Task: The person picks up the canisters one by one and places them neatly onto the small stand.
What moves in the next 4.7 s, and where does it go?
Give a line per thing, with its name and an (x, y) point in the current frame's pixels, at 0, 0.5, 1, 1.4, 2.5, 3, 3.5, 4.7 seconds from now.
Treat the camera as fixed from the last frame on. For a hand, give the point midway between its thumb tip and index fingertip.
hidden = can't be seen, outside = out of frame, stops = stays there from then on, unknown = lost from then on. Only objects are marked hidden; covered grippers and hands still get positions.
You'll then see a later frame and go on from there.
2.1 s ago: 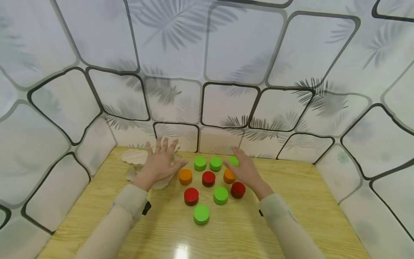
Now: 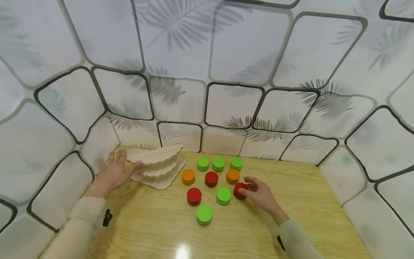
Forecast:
red round canister: (240, 191) (241, 190) (241, 190) (242, 186) (199, 163) (177, 154) (161, 152) (141, 151)
right hand: (241, 184) (240, 187) (240, 189) (240, 185) (199, 162) (175, 155) (159, 153) (140, 149)

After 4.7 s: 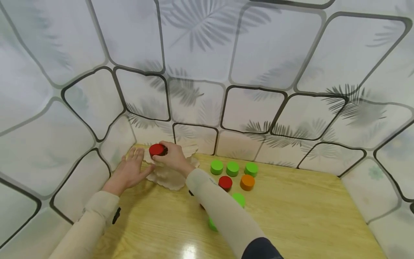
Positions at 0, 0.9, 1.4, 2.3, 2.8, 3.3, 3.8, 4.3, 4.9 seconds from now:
right hand: (156, 149) (153, 148) (151, 148) (180, 154) (212, 166) (235, 184) (241, 193) (239, 198) (238, 199)

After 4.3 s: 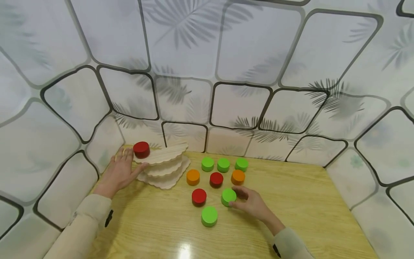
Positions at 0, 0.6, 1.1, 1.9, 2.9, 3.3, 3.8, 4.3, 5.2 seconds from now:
green round canister: (228, 196) (229, 197) (230, 196) (217, 184) (186, 164) (177, 159) (165, 154) (162, 153) (156, 151)
right hand: (230, 194) (229, 195) (229, 195) (217, 183) (186, 164) (175, 159) (164, 156) (161, 155) (155, 151)

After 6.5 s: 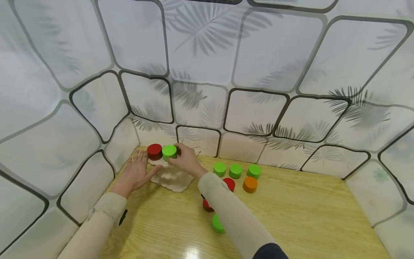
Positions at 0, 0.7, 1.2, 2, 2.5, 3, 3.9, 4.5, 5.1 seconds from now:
red round canister: (229, 184) (229, 184) (229, 184) (229, 184) (229, 184) (230, 186) (230, 186) (230, 186) (219, 174)
right hand: (170, 152) (182, 153) (203, 165) (226, 176) (227, 180) (227, 181) (228, 184) (228, 184) (217, 172)

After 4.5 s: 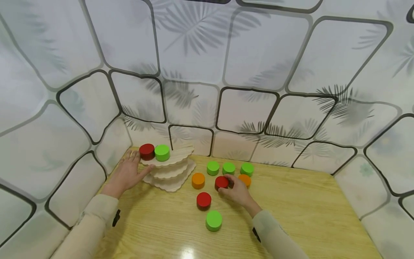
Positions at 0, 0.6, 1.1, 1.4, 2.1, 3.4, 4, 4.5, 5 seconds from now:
red round canister: (222, 183) (211, 172) (197, 162) (191, 160) (185, 157) (180, 152) (177, 152) stops
right hand: (221, 182) (210, 171) (196, 162) (189, 159) (183, 156) (178, 152) stops

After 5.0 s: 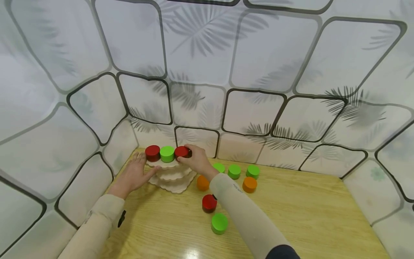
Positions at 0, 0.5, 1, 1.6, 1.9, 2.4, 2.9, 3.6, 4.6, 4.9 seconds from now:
red round canister: (209, 203) (209, 203) (209, 203) (209, 203) (209, 203) (209, 203) (209, 203) (210, 203) (210, 193) (208, 183)
right hand: (181, 152) (182, 149) (194, 154) (203, 169) (207, 178) (210, 190) (209, 196) (208, 200) (208, 192) (207, 182)

